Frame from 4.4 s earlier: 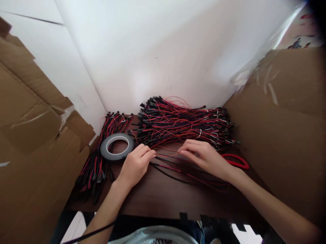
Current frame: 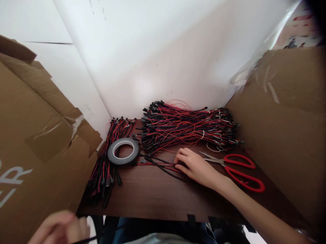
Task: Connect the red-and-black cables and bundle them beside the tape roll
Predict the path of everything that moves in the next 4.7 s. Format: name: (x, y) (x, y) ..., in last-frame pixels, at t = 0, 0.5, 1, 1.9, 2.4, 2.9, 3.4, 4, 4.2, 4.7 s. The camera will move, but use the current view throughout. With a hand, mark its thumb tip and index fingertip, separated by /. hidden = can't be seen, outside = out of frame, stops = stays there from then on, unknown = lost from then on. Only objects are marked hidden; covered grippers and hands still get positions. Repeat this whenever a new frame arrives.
red-and-black cable: (168, 165) (168, 164) (169, 163) (171, 162) (174, 165) (169, 164) (165, 162) (173, 162) (174, 163) (175, 167)
right hand: (176, 164)/(176, 166) (176, 164)/(177, 166) (178, 163)/(180, 166) (182, 163)/(185, 169) (187, 165)/(192, 171) (175, 167)/(171, 162) (167, 161)/(171, 165) (184, 163)/(187, 167) (186, 163)/(187, 168) (188, 168)/(191, 174)

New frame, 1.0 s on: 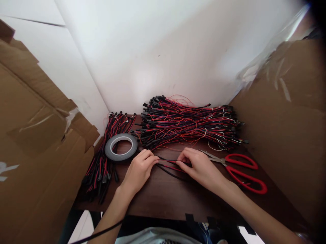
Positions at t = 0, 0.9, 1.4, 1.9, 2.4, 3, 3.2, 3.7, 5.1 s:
red-and-black cable: (168, 161) (171, 160) (173, 163) (169, 162) (164, 160) (173, 160) (173, 161) (175, 166) (174, 169)
left hand: (157, 160)/(161, 161) (157, 158)/(161, 158) (159, 160)/(161, 160) (160, 161)/(161, 162) (159, 159)/(161, 161) (159, 160)/(161, 162) (159, 159)/(161, 162) (160, 161)/(162, 163) (146, 163)/(152, 151)
right hand: (178, 161)/(180, 164) (182, 161)/(185, 167) (187, 163)/(192, 170) (175, 166)/(171, 160) (166, 159)/(170, 164) (184, 161)/(187, 166) (186, 162)/(186, 166) (188, 166)/(190, 173) (193, 169)/(195, 176)

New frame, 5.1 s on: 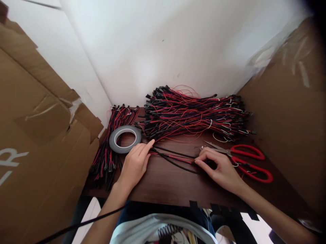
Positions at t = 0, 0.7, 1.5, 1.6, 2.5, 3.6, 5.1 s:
left hand: (149, 153)/(155, 142) (149, 156)/(152, 153) (144, 160)/(150, 155) (144, 158)/(150, 155) (147, 155)/(152, 151) (146, 155)/(148, 151) (168, 151)/(168, 155)
right hand: (196, 159)/(198, 166) (199, 160)/(203, 167) (199, 161)/(203, 168) (199, 162)/(204, 168) (200, 160)/(208, 168) (202, 161)/(210, 168) (199, 160)/(202, 165)

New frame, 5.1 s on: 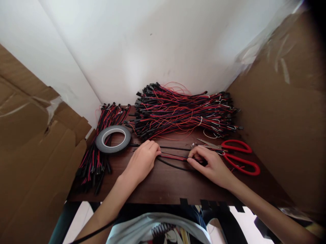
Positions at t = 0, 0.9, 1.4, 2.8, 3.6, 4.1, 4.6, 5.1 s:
red-and-black cable: (173, 157) (175, 157) (166, 155) (180, 159) (186, 160) (188, 151) (187, 150) (184, 140)
left hand: (159, 150)/(159, 155) (164, 153)/(164, 156) (164, 153)/(163, 157) (174, 160)/(175, 153) (184, 159)/(186, 159) (195, 160)/(190, 157) (190, 151)/(189, 150) (189, 139)/(187, 140)
right hand: (190, 158)/(192, 162) (189, 157)/(194, 164) (167, 153)/(169, 156) (188, 160)/(191, 166) (189, 158)/(190, 164) (193, 151)/(195, 156) (189, 151)/(191, 157) (182, 212)/(183, 206)

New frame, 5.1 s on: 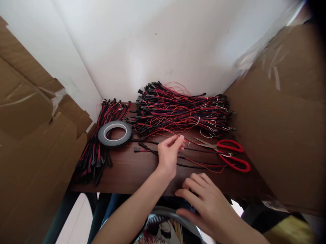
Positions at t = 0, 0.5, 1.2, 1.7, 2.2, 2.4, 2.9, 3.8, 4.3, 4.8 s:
red-and-black cable: (182, 138) (181, 135) (182, 133) (183, 132) stops
small piece of black tape: hidden (193, 167) (185, 127) stops
left hand: (186, 137)/(184, 138) (185, 133)/(183, 135) (186, 132)/(185, 134) (186, 133)/(186, 133) (187, 133)/(188, 135) (187, 132)/(188, 136) (187, 133)/(189, 135) (185, 132)/(189, 134) stops
right hand: (177, 202)/(178, 197) (193, 169)/(192, 174) (187, 129)/(186, 123) (185, 128)/(187, 129) (185, 129)/(187, 130) stops

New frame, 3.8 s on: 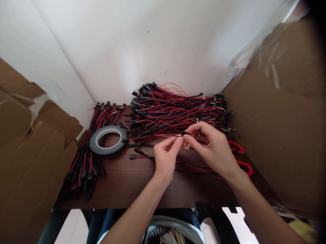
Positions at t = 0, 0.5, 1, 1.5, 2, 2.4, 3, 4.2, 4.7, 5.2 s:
left hand: (184, 137)/(188, 140) (182, 135)/(186, 140) (183, 135)/(184, 139) (182, 135)/(183, 138) (179, 134)/(181, 134) stops
right hand: (184, 136)/(186, 135) (185, 140)/(188, 135) (184, 137)/(185, 136) (185, 135)/(185, 138) (185, 135)/(186, 137) (187, 134)/(187, 136) (187, 138)/(187, 141) (182, 137)/(182, 138) stops

